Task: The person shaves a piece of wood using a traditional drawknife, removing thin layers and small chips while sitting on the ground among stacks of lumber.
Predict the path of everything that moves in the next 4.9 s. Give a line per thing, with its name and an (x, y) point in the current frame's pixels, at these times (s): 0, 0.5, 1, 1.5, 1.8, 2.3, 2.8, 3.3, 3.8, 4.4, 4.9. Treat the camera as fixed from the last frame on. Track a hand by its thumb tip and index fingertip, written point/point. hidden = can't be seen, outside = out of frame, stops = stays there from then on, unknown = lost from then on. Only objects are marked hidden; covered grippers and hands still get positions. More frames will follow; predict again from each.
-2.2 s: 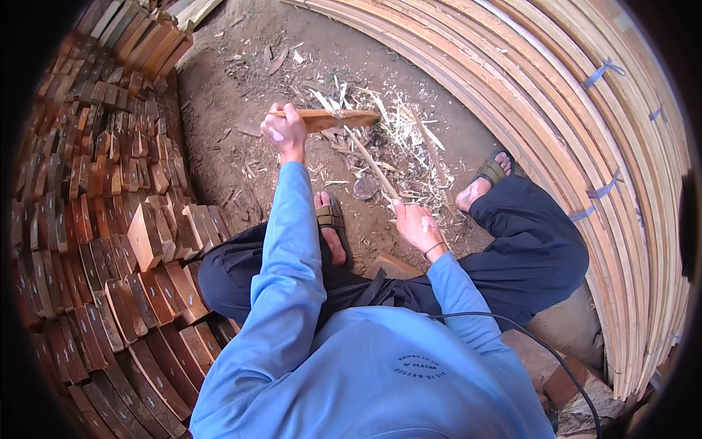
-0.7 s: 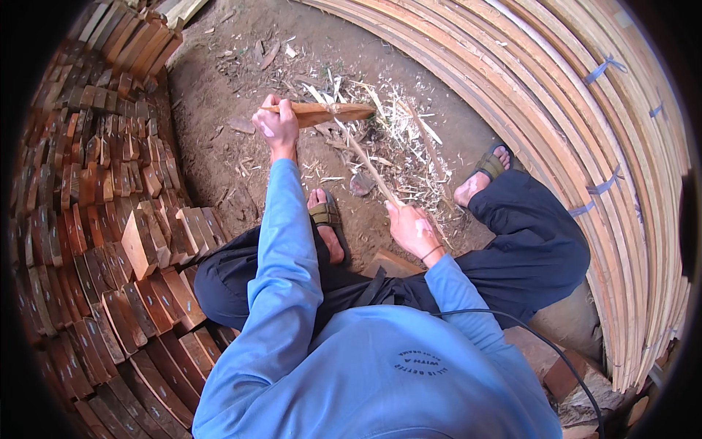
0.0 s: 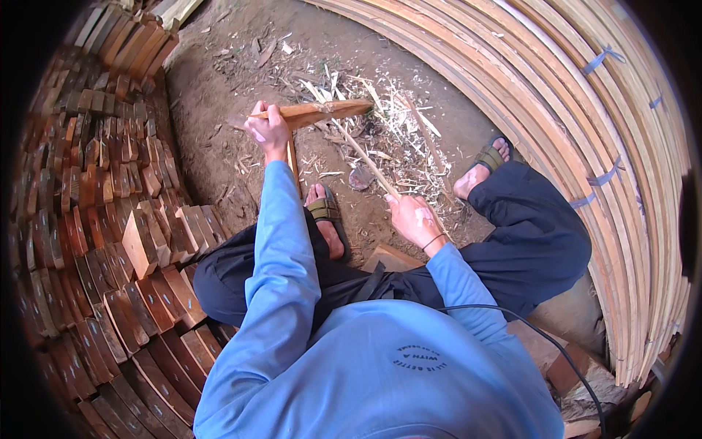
long wooden-handled knife: (365, 158) (360, 150) (364, 152) (362, 151) (357, 134) (357, 125) (359, 151) (364, 107) (364, 154) (350, 142) (356, 142)
right hand: (391, 197)/(399, 209) (383, 195)/(395, 212) (385, 189)/(397, 206) (387, 189)/(396, 206) (379, 181)/(389, 198) (378, 174)/(388, 191) (379, 186)/(391, 202) (384, 165)/(392, 184) (388, 187)/(399, 204) (375, 187)/(387, 204) (383, 183)/(390, 204)

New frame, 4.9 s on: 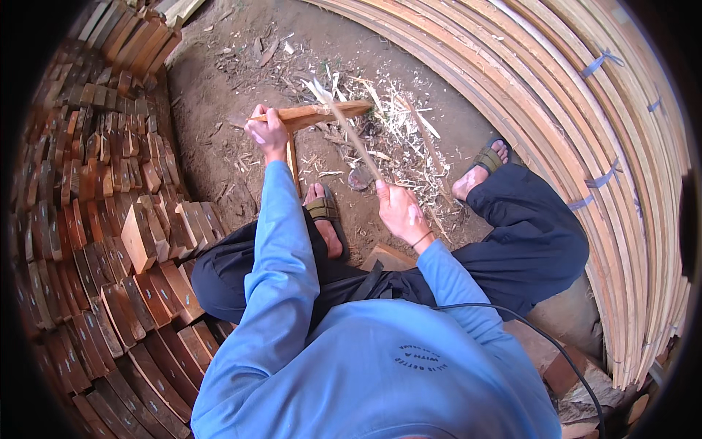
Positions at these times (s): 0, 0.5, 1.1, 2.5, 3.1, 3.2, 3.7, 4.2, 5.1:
brown wooden workpiece: (311, 113) (311, 114) (312, 112) (334, 55) (337, 58) (334, 57) (315, 68) (306, 81) (314, 103)
long wooden-handled knife: (355, 140) (357, 149) (358, 160) (435, 157) (429, 160) (427, 162) (421, 159) (417, 160) (410, 165)
left hand: (269, 109)/(271, 118) (268, 107)/(270, 114) (267, 110)/(270, 117) outside/(310, 1) outside outside (279, 27)/(266, 39) (263, 64)/(256, 63) (244, 104)/(252, 92)
right hand: (381, 181)/(388, 202) (382, 186)/(391, 199) (377, 192)/(385, 209) (439, 206)/(437, 218) (431, 206)/(430, 217) (430, 208)/(429, 217) (421, 210)/(422, 216) (417, 213)/(421, 215) (413, 217)/(420, 218)

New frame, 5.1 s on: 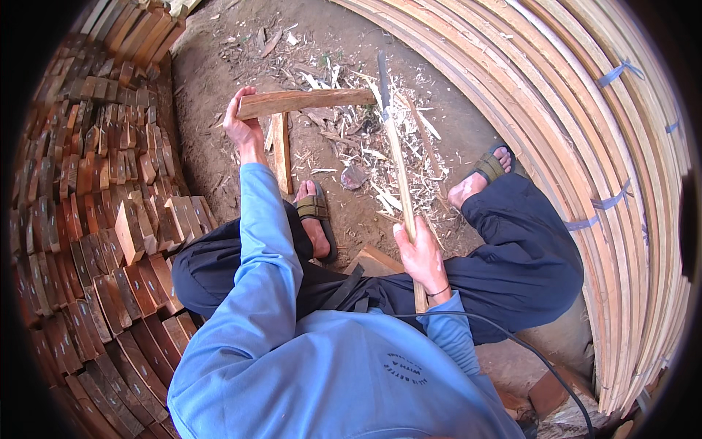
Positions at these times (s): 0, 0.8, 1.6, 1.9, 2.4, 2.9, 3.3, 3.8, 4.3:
brown wooden workpiece: (306, 100) (307, 101) (312, 90) (314, 93) (312, 99) (316, 85) (366, 56) (345, 56) (315, 68)
long wooden-handled knife: (399, 171) (398, 173) (358, 172) (356, 175) (363, 164) (403, 157) (419, 156) (420, 158) (413, 158)
left hand: (234, 101)/(243, 88) (239, 109)/(249, 94) (242, 81)/(258, 74) (250, 78)/(255, 77) (242, 100)/(251, 98) (235, 65)/(257, 71) (379, 29)/(371, 12) (347, 14)/(316, 7) (292, 23)/(266, 34)
right hand: (398, 227)/(406, 228) (396, 227)/(404, 229) (373, 224)/(382, 225) (369, 228)/(380, 228) (374, 219)/(385, 225) (400, 209)/(406, 214) (412, 210)/(417, 213) (413, 212)/(419, 214) (407, 211)/(413, 217)

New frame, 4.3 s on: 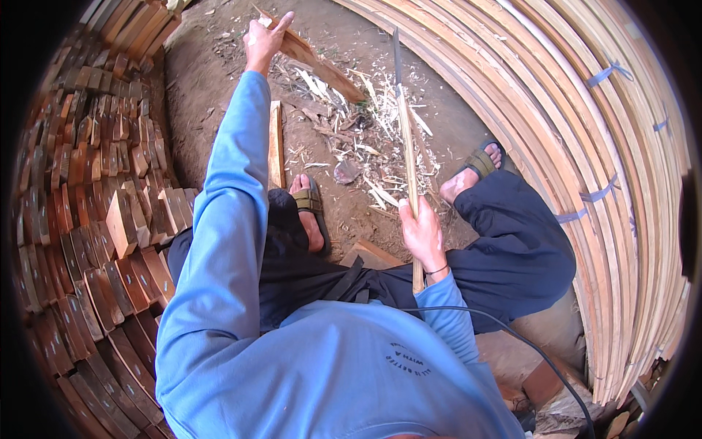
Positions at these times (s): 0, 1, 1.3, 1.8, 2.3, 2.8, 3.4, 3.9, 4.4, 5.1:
brown wooden workpiece: (314, 63) (342, 46) (347, 46) (342, 46) (331, 49) (296, 84) (295, 96) (298, 92) (297, 97) (303, 92)
long wooden-handled knife: (409, 151) (405, 154) (405, 155) (398, 155) (393, 156) (358, 158) (346, 139) (338, 146) (335, 149) (345, 146)
left hand: (294, 18)/(268, 27) outside outside outside (307, 11)/(308, 4) (250, 61)/(252, 62) (252, 84)/(255, 95) (253, 77)/(247, 91) (251, 84)/(246, 97) (265, 74)/(256, 91)
right hand: (404, 202)/(409, 208) (401, 203)/(407, 210) (400, 202)/(407, 209) (399, 202)/(402, 211) (396, 202)/(399, 212) (375, 203)/(379, 210) (362, 187)/(368, 194) (356, 186)/(364, 197) (355, 187)/(365, 195) (361, 194)/(372, 202)

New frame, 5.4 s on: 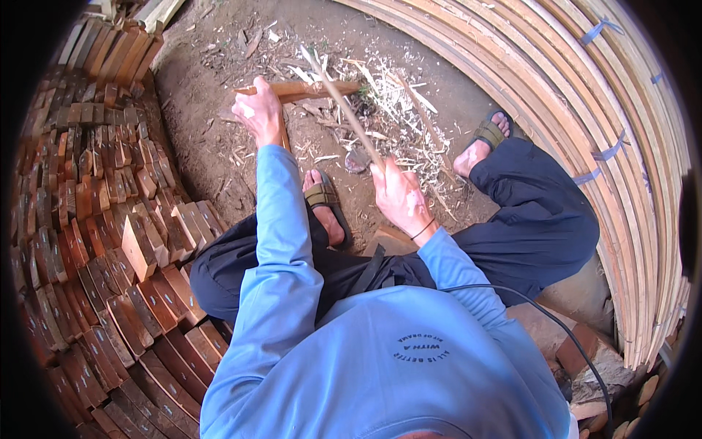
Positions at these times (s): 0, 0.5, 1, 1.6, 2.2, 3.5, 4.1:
long wooden-handled knife: (350, 116) (369, 116) (365, 143) (354, 133) (357, 125) (349, 142) (348, 136)
left hand: (258, 79)/(254, 95) (256, 74)/(250, 90) (278, 71)/(274, 79) (276, 75)/(274, 82) (259, 87)/(262, 96) (262, 90)/(254, 96) (254, 79)/(249, 88)
right hand: (373, 173)/(385, 173) (382, 160)/(393, 167) (387, 179)/(392, 193) (377, 174)/(384, 180) (380, 177)/(390, 184) (373, 185)/(384, 188) (376, 180)/(386, 185)

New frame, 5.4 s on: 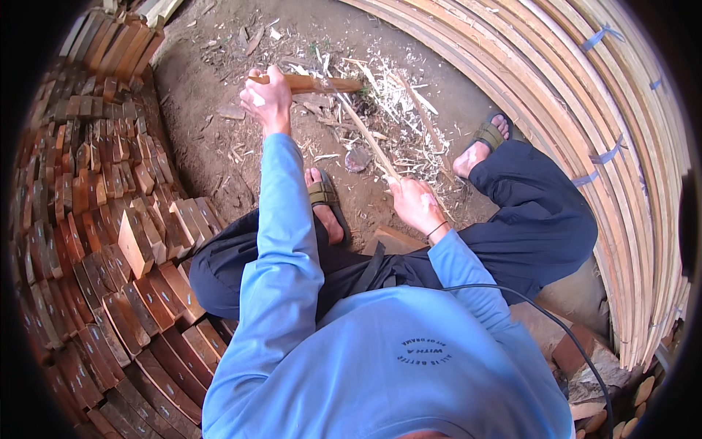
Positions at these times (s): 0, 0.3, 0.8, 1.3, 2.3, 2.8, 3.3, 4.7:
brown wooden workpiece: (307, 83) (305, 85) (300, 85) (300, 90) (305, 85) (299, 88) (295, 93) (304, 85)
long wooden-handled knife: (371, 142) (383, 101) (367, 106) (368, 79) (356, 134) (354, 130) (372, 88) (356, 128)
left hand: (271, 67)/(262, 73) (270, 71)/(262, 76) (265, 70)/(259, 74) (259, 75)/(252, 79) (271, 70)/(267, 77) (253, 81)/(250, 86) (248, 89)/(247, 96) (267, 76)/(267, 85)
right hand: (390, 180)/(399, 190) (397, 151)/(400, 173) (390, 159)/(389, 187) (387, 140)/(391, 156) (378, 178)/(389, 188) (380, 170)/(388, 179) (389, 153)/(395, 177) (376, 165)/(385, 176)

